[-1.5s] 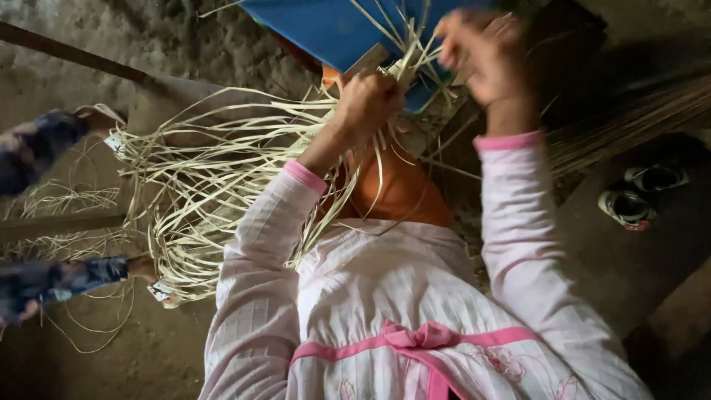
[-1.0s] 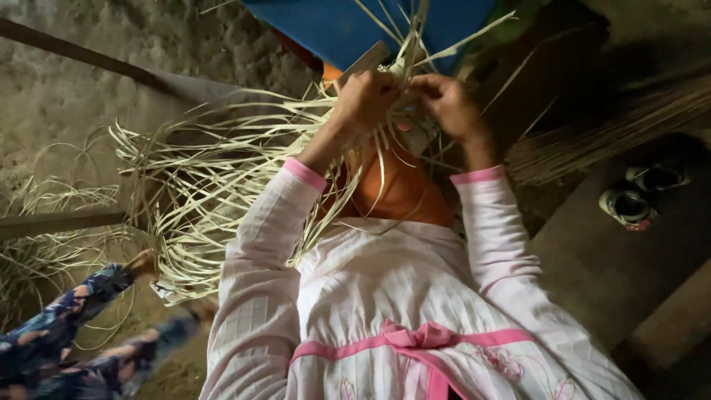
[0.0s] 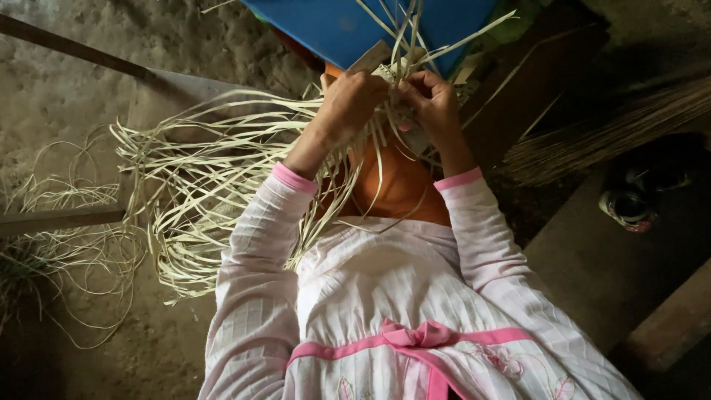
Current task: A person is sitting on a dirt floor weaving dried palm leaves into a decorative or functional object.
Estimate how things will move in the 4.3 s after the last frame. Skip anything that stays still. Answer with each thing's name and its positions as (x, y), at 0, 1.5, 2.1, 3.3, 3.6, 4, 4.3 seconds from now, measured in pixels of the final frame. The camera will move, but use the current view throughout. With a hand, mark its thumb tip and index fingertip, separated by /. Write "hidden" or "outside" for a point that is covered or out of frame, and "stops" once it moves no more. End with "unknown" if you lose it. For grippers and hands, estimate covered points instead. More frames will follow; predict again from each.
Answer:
left hand: (390, 90)/(378, 105) (384, 101)/(383, 102) (378, 84)/(388, 87) (403, 70)/(410, 71) (396, 79)/(394, 75) (382, 67)/(383, 76) (401, 50)/(403, 21)
right hand: (399, 88)/(401, 85) (399, 87)/(391, 80) (428, 165)/(415, 172) (397, 97)/(396, 79) (396, 94)/(398, 83) (386, 100)/(385, 91) (383, 102)/(379, 92)

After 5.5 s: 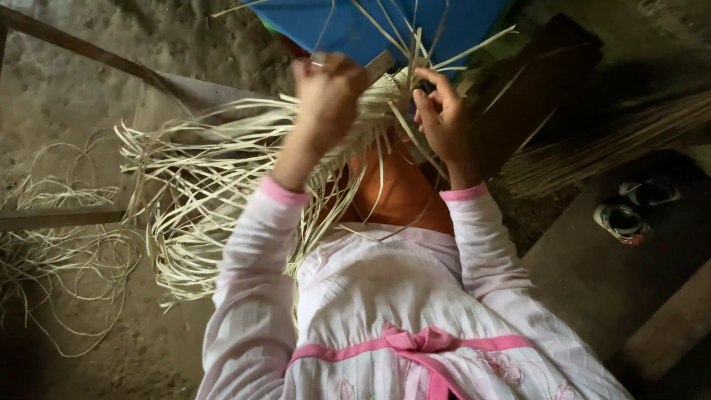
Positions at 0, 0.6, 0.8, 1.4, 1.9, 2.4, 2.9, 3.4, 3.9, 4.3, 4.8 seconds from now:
left hand: (349, 73)/(361, 80) (387, 108)/(394, 96) (387, 101)/(383, 91) (381, 99)/(381, 105) (389, 112)/(389, 110) (371, 99)/(378, 103) (374, 97)/(377, 103) (382, 104)/(379, 104) (393, 96)/(381, 108) (393, 98)/(392, 105) (389, 96)/(391, 102)
right hand: (416, 96)/(414, 72) (387, 91)/(384, 94) (401, 76)/(396, 77) (407, 96)/(406, 104) (400, 91)/(396, 106) (404, 76)/(400, 83) (401, 92)/(393, 85) (396, 85)/(392, 80) (389, 111)/(390, 109) (405, 120)/(410, 111) (396, 115)/(398, 121)

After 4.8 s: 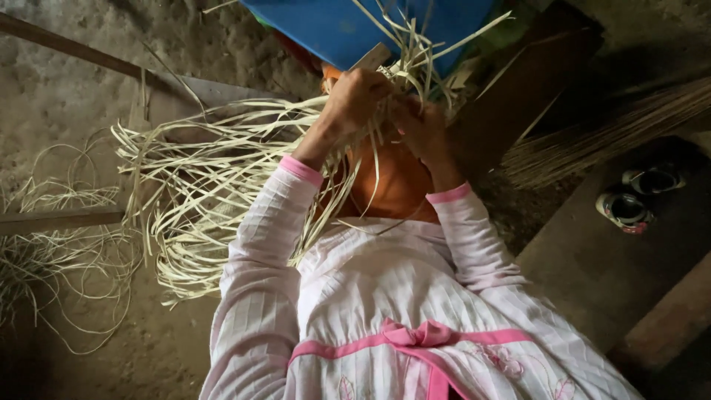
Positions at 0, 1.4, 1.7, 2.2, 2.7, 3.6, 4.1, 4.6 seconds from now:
left hand: (386, 90)/(388, 97) (393, 88)/(390, 85) (397, 89)/(395, 88) (392, 79)/(389, 82) (390, 71)/(388, 75) (403, 58)/(403, 54) (437, 32)/(430, 15) (401, 103)/(403, 91)
right hand: (393, 110)/(396, 116) (417, 104)/(418, 79) (393, 107)/(390, 98) (399, 108)/(397, 102) (398, 112)/(395, 99) (456, 117)/(473, 76) (414, 107)/(417, 97) (389, 126)/(388, 117)

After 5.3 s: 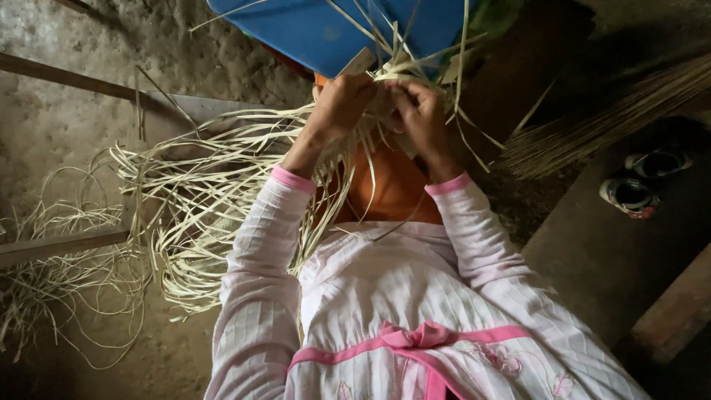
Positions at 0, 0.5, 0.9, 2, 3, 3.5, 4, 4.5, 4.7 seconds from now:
partly woven palm-leaf mat with loose strands: (263, 178) (260, 177) (260, 177) (253, 199) (253, 199) (253, 199) (253, 199) (267, 198) (268, 197)
single dried palm-leaf strip: hidden hidden hidden (355, 176) (382, 153) (380, 180) (375, 204) (383, 207) (394, 205)
left hand: (372, 91)/(371, 99) (382, 92)/(381, 96) (380, 90)/(379, 96) (401, 78)/(410, 74) (398, 195)/(401, 168) (379, 142)/(387, 127) (381, 139)/(391, 145) (391, 130)/(391, 133) (383, 133)/(386, 136)
right hand: (393, 93)/(387, 85) (394, 99)/(396, 87) (401, 103)/(394, 103) (360, 209)/(353, 204) (379, 197)/(385, 209) (368, 198)/(368, 201) (399, 116)/(390, 112) (383, 117)/(387, 124) (383, 114)/(384, 117)

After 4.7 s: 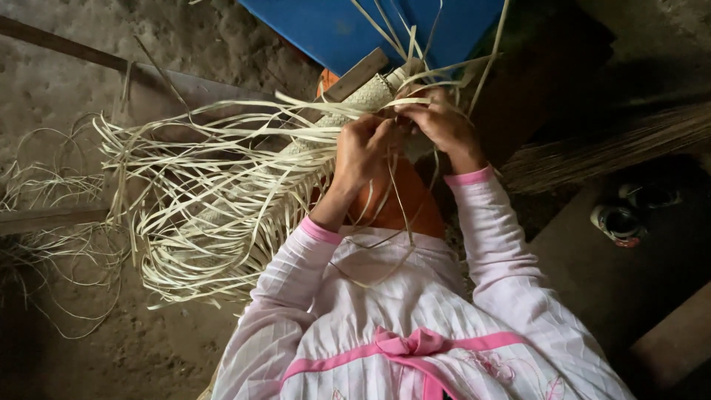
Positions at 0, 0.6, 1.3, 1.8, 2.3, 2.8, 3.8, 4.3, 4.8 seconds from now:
single dried palm-leaf strip: (398, 198) (397, 198) (394, 199) (382, 201) (398, 193) (400, 193) (413, 193) (408, 192) (400, 192)
left hand: (395, 123)/(397, 127) (390, 121)/(391, 126) (388, 117)/(392, 124) (388, 112)/(394, 120) (385, 113)/(390, 114) (385, 119)/(386, 113) (392, 117)/(390, 112) (392, 115)/(392, 118) (393, 114)/(395, 119)

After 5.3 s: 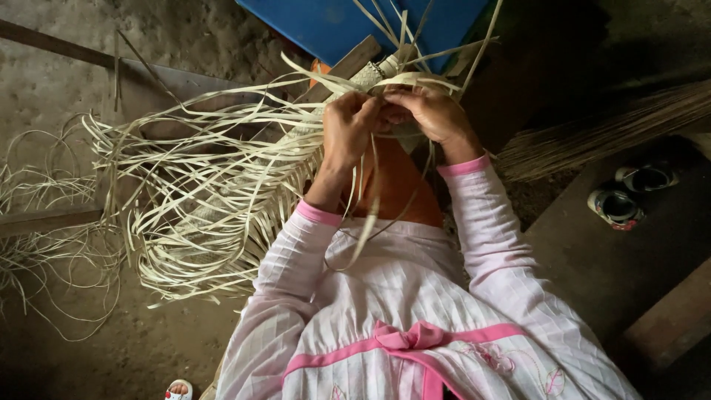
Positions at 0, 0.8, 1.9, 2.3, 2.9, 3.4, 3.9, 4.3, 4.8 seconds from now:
partly woven palm-leaf mat with loose strands: (270, 174) (268, 175) (267, 166) (268, 167) (273, 165) (301, 153) (278, 161) stops
single dried palm-leaf strip: (377, 189) (404, 181) (419, 168) (418, 170) (418, 171) hidden hidden hidden hidden
left hand: (381, 103)/(384, 105) (384, 101)/(381, 94) (378, 72)/(364, 79) (375, 85)/(365, 93) (370, 87)/(369, 94) unknown
right hand: (382, 95)/(381, 97) (371, 98)/(386, 99) (382, 97)/(383, 92) (380, 98)/(382, 86) (381, 101)/(397, 74) (386, 100)/(392, 85) stops

